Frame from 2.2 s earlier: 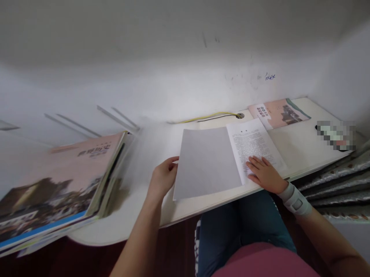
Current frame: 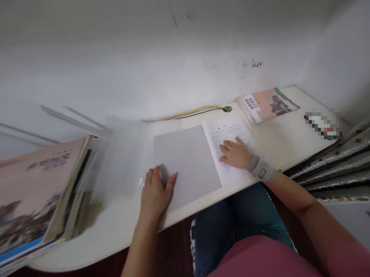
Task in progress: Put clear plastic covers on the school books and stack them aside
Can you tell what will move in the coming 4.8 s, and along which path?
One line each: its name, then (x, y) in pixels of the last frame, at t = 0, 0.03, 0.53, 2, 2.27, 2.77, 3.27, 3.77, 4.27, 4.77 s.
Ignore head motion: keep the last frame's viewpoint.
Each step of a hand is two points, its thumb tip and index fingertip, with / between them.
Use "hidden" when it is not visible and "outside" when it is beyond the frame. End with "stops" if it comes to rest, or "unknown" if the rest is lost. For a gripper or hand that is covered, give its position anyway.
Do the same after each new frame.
white and green calligraphy book: (209, 158) (209, 157) (210, 157) (217, 154) (244, 143) (240, 150) (240, 149) (232, 149) (231, 149) (228, 151)
clear plastic book cover: (203, 162) (203, 161) hidden (209, 159) (209, 159) (209, 159) (209, 159) (209, 159) (209, 159) (214, 153)
right hand: (220, 158)/(219, 146) (220, 158)/(220, 146) (219, 159)/(225, 143) (224, 162)/(219, 149) (257, 118)/(243, 127) (260, 139)/(258, 130) (262, 136)/(259, 127) (231, 152)/(221, 136) (242, 160)/(234, 141) (215, 180)/(207, 166)

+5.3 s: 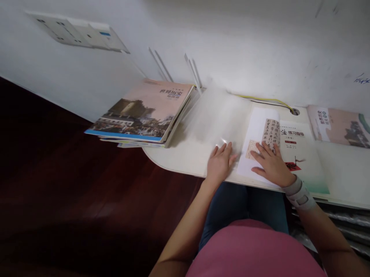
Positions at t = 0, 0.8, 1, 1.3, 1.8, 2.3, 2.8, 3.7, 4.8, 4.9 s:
clear plastic book cover: (263, 146) (267, 147) (266, 147) (267, 149) (269, 149) (268, 149) (266, 150) stops
left hand: (235, 154)/(231, 143) (232, 157)/(235, 156) (231, 155)/(233, 155) (239, 170)/(238, 153) (234, 163)/(236, 156) (238, 168)/(241, 158) (240, 168)/(239, 153) (243, 166)/(242, 154) (253, 169)/(253, 151) (252, 170)/(252, 150)
right hand: (253, 167)/(251, 152) (252, 168)/(253, 151) (250, 171)/(247, 157) (249, 174)/(246, 160) (245, 174)/(242, 161) (235, 192)/(241, 168) (246, 151)/(245, 140) (244, 128)/(242, 120) (269, 145)/(271, 131) (268, 146)/(270, 131)

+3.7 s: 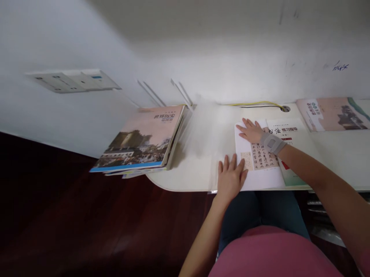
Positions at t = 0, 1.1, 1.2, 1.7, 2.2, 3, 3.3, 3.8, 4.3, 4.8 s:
left hand: (245, 171)/(243, 160) (256, 172)/(253, 154) (255, 173)/(251, 154) (247, 170)/(245, 154) (258, 173)/(251, 152) unknown
right hand: (240, 134)/(236, 126) (267, 146)/(265, 131) (265, 147)/(265, 131) (263, 150)/(262, 135) (261, 154)/(259, 137) (261, 157)/(258, 140) (261, 156)/(259, 139) (260, 161)/(257, 142) (260, 163)/(256, 144) (259, 164)/(255, 147)

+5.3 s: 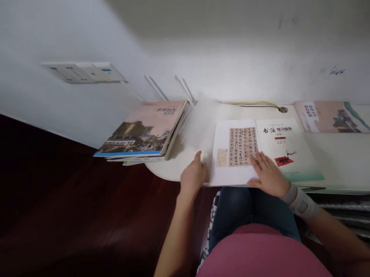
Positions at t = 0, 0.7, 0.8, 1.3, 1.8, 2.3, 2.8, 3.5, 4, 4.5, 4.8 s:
white and green calligraphy book: (261, 151) (280, 152) (279, 154) (277, 150) (274, 147) (276, 150) (276, 154) (271, 152) (272, 152) (271, 153) (273, 155)
clear plastic book cover: (258, 151) (280, 150) (281, 153) (277, 148) (274, 146) (276, 150) (276, 153) (271, 152) (272, 152) (271, 153) (273, 155)
left hand: (204, 163)/(201, 152) (311, 156)/(316, 133) (294, 156)/(292, 133) (257, 154)/(251, 141) (248, 127)/(245, 122) (246, 133)/(246, 125) (248, 125)/(247, 120) (239, 125)/(243, 120) (278, 145)/(269, 134) (263, 140)/(261, 131) (268, 140)/(263, 132)
right hand: (247, 181)/(250, 156) (288, 189)/(285, 175) (306, 176)/(307, 168) (309, 142)/(322, 127) (286, 165)/(284, 149) (296, 143)/(298, 136) (306, 131)/(309, 138) (301, 126)/(298, 127) (305, 125)/(300, 125) (274, 140)/(274, 132) (283, 136)/(285, 132)

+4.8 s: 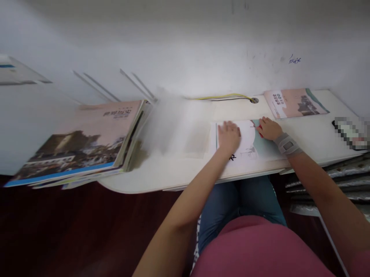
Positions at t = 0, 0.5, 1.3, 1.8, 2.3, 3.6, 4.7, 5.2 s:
white and green calligraphy book: (250, 146) (244, 144) (245, 142) (245, 141) (245, 139) (247, 142) stops
clear plastic book cover: (250, 146) (244, 144) (245, 142) (245, 141) (245, 139) (247, 142) stops
left hand: (242, 132)/(237, 125) (233, 131)/(226, 122) (214, 123)/(211, 118) (219, 121)/(214, 111) (216, 120)/(214, 121) (222, 123)/(225, 122) (226, 119)/(220, 121) (219, 147)/(217, 145)
right hand: (256, 126)/(259, 122) (238, 128)/(239, 126) (255, 125)/(255, 120) (255, 124)/(255, 119) (266, 117)/(265, 119) (270, 115)/(270, 119) (258, 126)/(260, 118) (258, 124)/(259, 118)

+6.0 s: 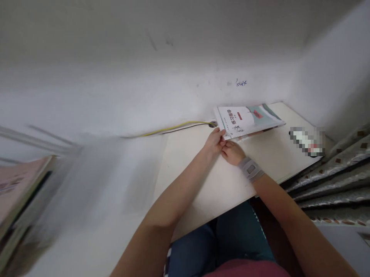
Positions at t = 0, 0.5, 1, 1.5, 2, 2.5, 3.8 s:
clear plastic book cover: hidden hidden hidden (108, 191) (113, 188) (143, 179) (189, 181)
left hand: (227, 130)/(225, 128) (241, 123)/(239, 119) (226, 125)/(225, 120) (143, 201)/(126, 194) (156, 204)/(141, 195) (139, 204)/(156, 191) (160, 230)/(154, 214)
right hand: (221, 151)/(219, 147) (221, 152)/(220, 146) (223, 151)/(221, 148) (225, 151)/(222, 148) (205, 188)/(200, 186) (168, 221)/(181, 181) (238, 189)/(235, 175)

